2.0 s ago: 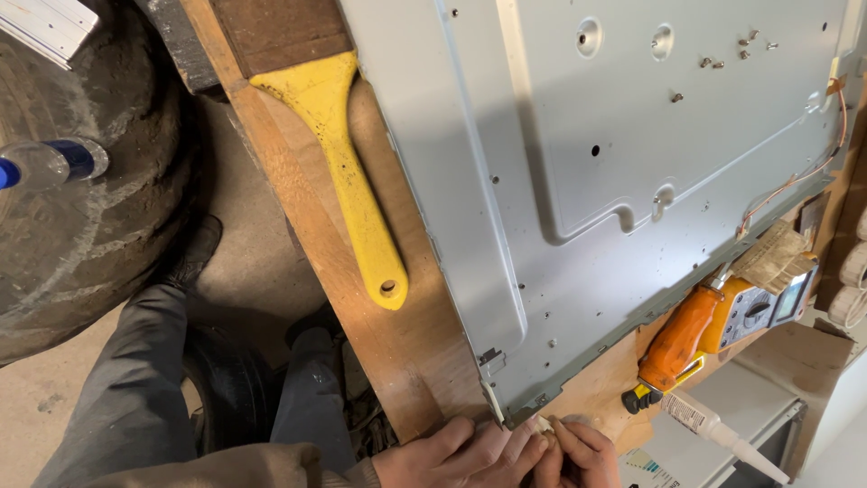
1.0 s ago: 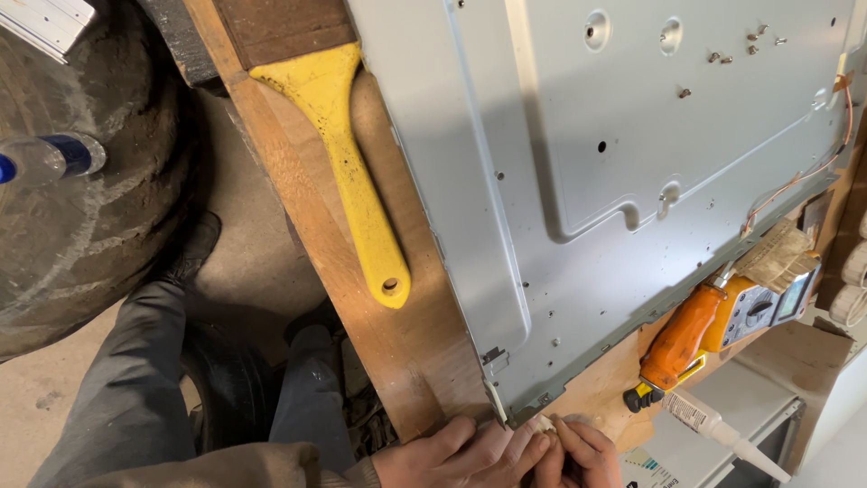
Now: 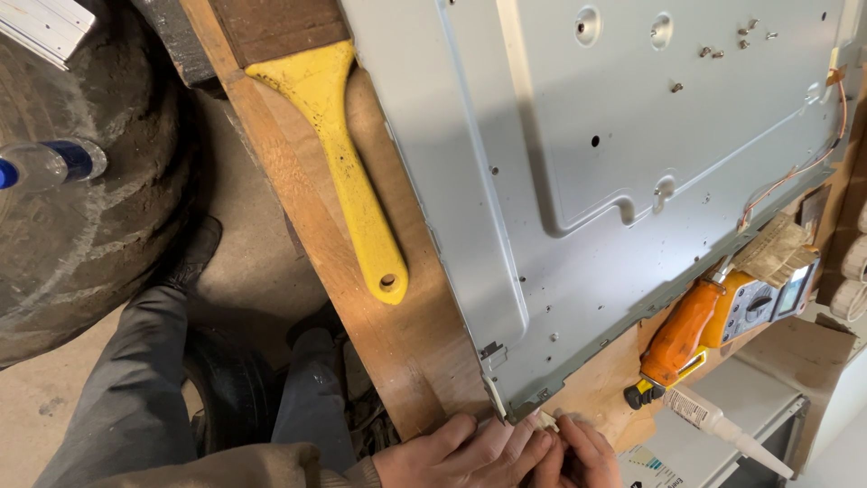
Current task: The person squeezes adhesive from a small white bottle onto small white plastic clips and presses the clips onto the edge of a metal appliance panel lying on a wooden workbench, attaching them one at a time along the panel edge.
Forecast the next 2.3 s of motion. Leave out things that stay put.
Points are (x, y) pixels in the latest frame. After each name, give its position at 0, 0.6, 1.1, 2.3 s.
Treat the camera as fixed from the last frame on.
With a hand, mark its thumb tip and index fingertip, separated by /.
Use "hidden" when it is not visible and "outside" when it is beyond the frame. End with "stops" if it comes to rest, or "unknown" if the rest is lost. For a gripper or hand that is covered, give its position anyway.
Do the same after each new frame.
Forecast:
small white plastic clip: (546, 420) (545, 419) (547, 422) outside
left hand: (508, 466)/(542, 436) (509, 456)/(537, 432) (512, 459)/(539, 434) outside
right hand: (553, 431)/(569, 423) (553, 429)/(564, 431) (552, 431)/(567, 432) outside

